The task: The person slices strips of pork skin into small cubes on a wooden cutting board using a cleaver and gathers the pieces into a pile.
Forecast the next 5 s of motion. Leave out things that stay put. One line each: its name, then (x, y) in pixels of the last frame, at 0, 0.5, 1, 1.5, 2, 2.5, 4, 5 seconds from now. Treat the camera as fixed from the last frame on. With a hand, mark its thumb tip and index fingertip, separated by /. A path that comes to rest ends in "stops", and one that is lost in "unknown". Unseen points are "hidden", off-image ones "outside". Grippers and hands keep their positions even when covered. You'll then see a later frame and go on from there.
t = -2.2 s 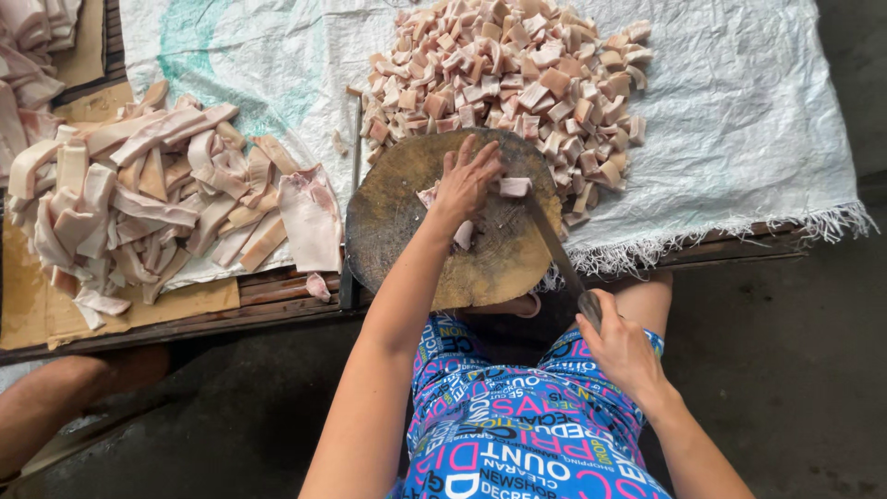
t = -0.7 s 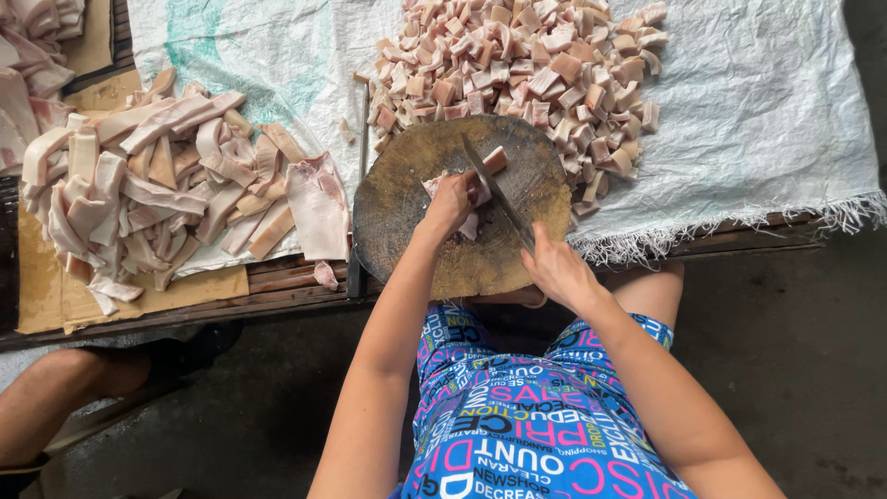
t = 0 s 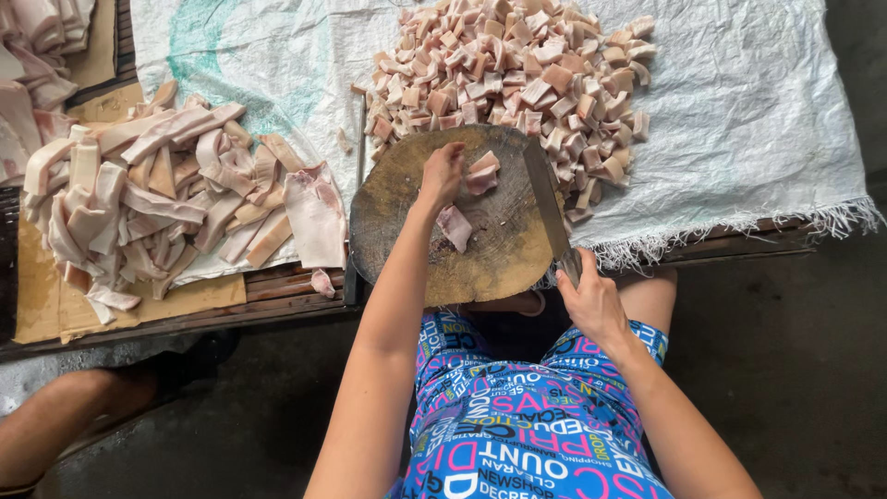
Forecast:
cleaver: (549, 211) (553, 211) (550, 211) (554, 209) (535, 214) (506, 220) (493, 216) (501, 206)
small pink pork skin piece: (455, 227) (455, 227) (455, 227) (466, 228) (475, 195) (484, 187) (469, 198) (457, 205)
left hand: (462, 153)/(463, 143) (486, 186)/(484, 170) (453, 164)/(444, 142) (466, 206)/(459, 205) (464, 195)/(448, 175) (473, 189)/(475, 187) (468, 200)/(467, 196) (448, 212)/(434, 177)
right hand: (560, 271)/(579, 246) (564, 270)/(581, 249) (563, 269)/(579, 247) (566, 269)/(586, 242) (551, 273)/(567, 251) (534, 275)/(549, 255) (525, 271)/(537, 248) (527, 257)/(539, 233)

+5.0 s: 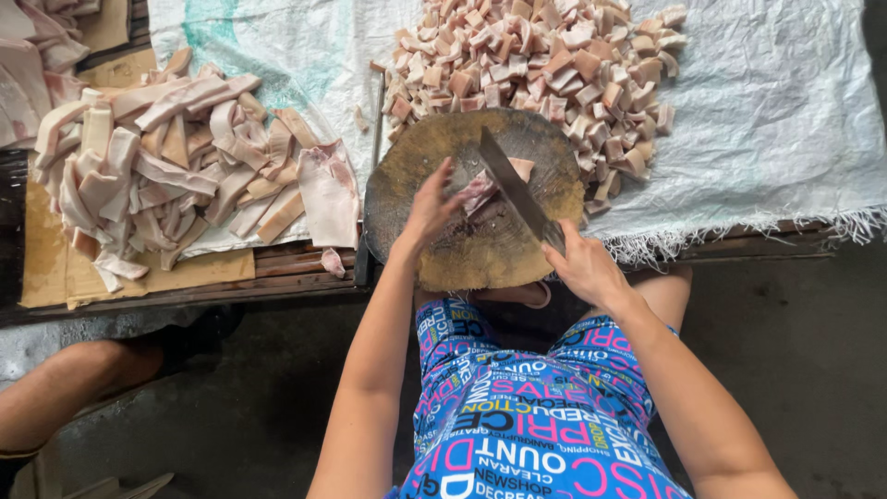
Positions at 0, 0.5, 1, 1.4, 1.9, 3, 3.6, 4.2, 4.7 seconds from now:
cleaver: (521, 195) (487, 186) (502, 214) (469, 163) (505, 208) (566, 196) (563, 197) (566, 198) (568, 204)
small pink pork skin piece: (480, 191) (477, 196) (483, 192) (480, 190) (458, 183) (474, 207) (492, 184) hidden hidden
left hand: (465, 199)/(453, 163) (478, 202)/(469, 188) (475, 188)/(473, 194) (480, 199)/(481, 200) (456, 184)/(455, 179) (476, 208)/(463, 193) (504, 197)/(487, 150) (517, 124)/(518, 125) (534, 174)/(537, 157)
right hand: (545, 249)/(558, 225) (517, 248)/(532, 225) (532, 272)/(547, 249) (500, 221)/(513, 198) (535, 259)/(550, 236) (576, 251)/(594, 232) (573, 255)/(593, 233) stops

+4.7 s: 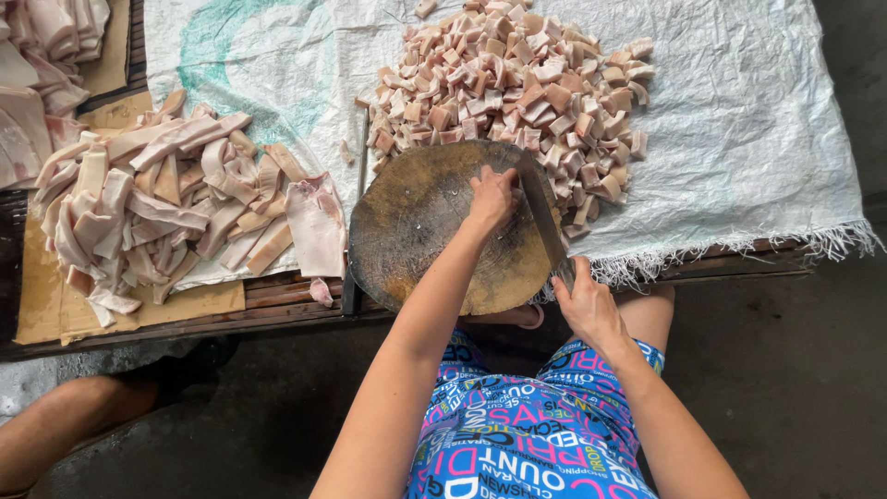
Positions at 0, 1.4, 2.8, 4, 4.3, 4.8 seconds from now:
cleaver: (545, 225) (529, 220) (532, 220) (480, 208) (477, 188) (463, 140)
wide pork skin slab: (316, 226) (317, 215) (462, 226) (474, 237) (479, 241) (485, 250)
left hand: (514, 195)/(516, 178) (324, 220)/(306, 217) (458, 260)/(462, 251) (468, 175)/(466, 171) (469, 177)/(470, 176) (474, 196)/(476, 184)
right hand: (555, 278)/(573, 257) (541, 275)/(559, 251) (547, 273)/(568, 247) (492, 265)/(515, 244) (492, 249)/(516, 224) (479, 199)/(499, 180)

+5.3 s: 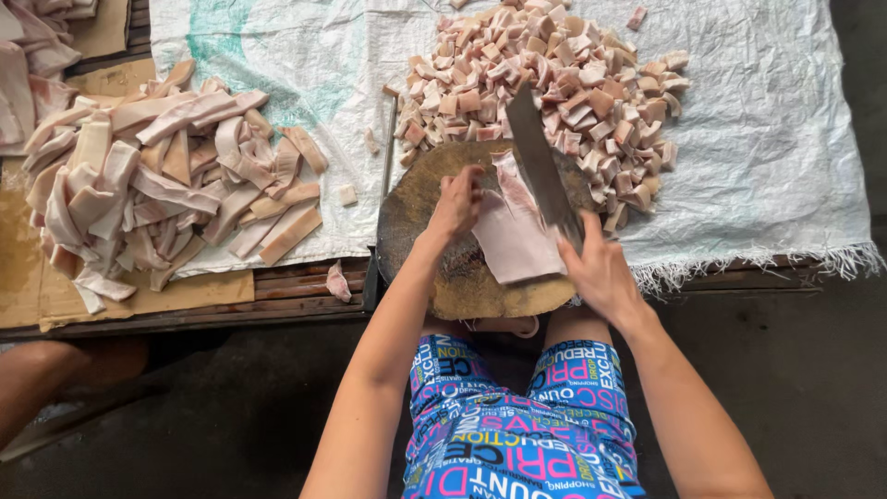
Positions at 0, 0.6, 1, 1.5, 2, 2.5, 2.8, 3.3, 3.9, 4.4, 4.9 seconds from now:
cleaver: (543, 169) (529, 240) (517, 205) (504, 163) (535, 268) (518, 237) (511, 212) (542, 221) (534, 230) (502, 225) (478, 208)
wide pork skin slab: (513, 230) (508, 236) (508, 239) (499, 240) (503, 246) (501, 251) (494, 257) (464, 219) (472, 222) (473, 229) (479, 240)
left hand: (474, 199)/(480, 178) (485, 209)/(491, 200) (490, 213)/(502, 201) (472, 211)/(481, 204) (487, 240)/(490, 220) (485, 241)/(499, 229) (476, 249)/(493, 238) (453, 214)/(451, 206) (480, 246)/(446, 215) (449, 237)/(425, 206) (465, 212)/(455, 177)
right hand: (561, 240)/(579, 214) (556, 304)/(572, 278) (536, 266)/(553, 236) (526, 217)/(538, 200) (554, 335)/(568, 309) (537, 302)/(553, 282) (528, 269)/(546, 246) (556, 280)/(570, 262) (550, 292)/(565, 267) (521, 280)/(534, 256) (501, 267)/(519, 243)

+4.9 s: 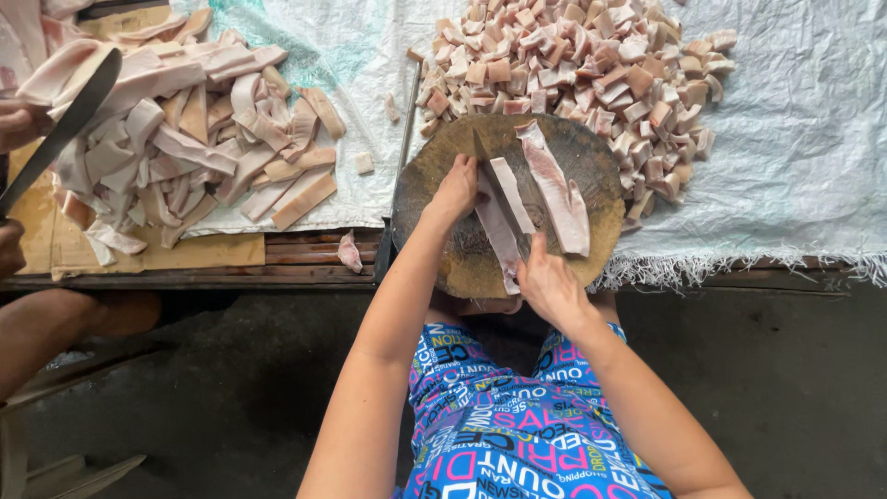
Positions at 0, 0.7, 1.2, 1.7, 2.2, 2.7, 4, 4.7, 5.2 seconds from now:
cleaver: (502, 197) (474, 126) (524, 159) (528, 241) (508, 209) (507, 150) (496, 180) (609, 213) (606, 220)
wide pork skin slab: (496, 229) (508, 235) (511, 220) (504, 227) (503, 239) (507, 240) (506, 260) (440, 195) (440, 195)
narrow pork skin strip: hidden hidden hidden (515, 191) (515, 191) (515, 191) (515, 191) (494, 185) (466, 187)
left hand: (484, 199)/(477, 162) (484, 203)/(477, 169) (487, 204)/(480, 181) (481, 205)/(487, 197) (485, 216)/(495, 205) (479, 233)/(491, 220) (500, 263)/(507, 240) (519, 200)/(510, 190) (537, 201)/(557, 182)
right hand: (520, 259)/(541, 235) (497, 184)/(514, 173) (548, 229)/(562, 203) (557, 314)/(572, 289) (533, 272)/(552, 249) (533, 216)/(545, 193) (518, 238)/(535, 213) (612, 284)/(630, 265) (605, 290)/(621, 279)

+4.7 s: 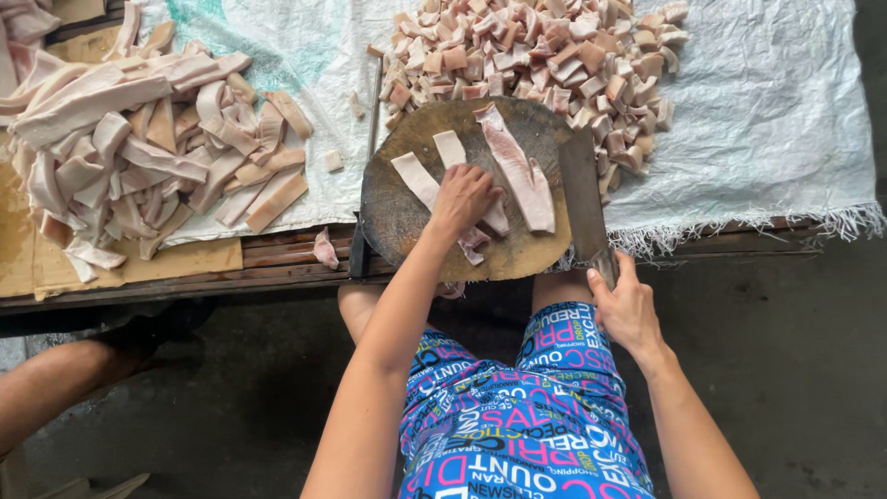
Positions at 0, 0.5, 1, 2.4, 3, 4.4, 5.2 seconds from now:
cleaver: (585, 201) (583, 208) (589, 211) (512, 153) (519, 209) (540, 179) (511, 161)
long ragged pork skin strip: (518, 168) (523, 182) (492, 161) (481, 197) (468, 205) (489, 186) (505, 174)
narrow pork skin strip: (468, 180) (445, 185) stops
left hand: (498, 194)/(489, 184) (518, 194)/(535, 174) (457, 162)/(459, 172) (506, 193)/(508, 172) (490, 185)/(493, 173) (502, 199)/(496, 161) (500, 170)/(498, 170)
right hand: (591, 271)/(610, 252) (586, 278)/(602, 266) (591, 279)/(606, 265) (530, 212)/(548, 195) (543, 272)/(558, 247) (559, 241)/(573, 217) (538, 224)/(555, 201)

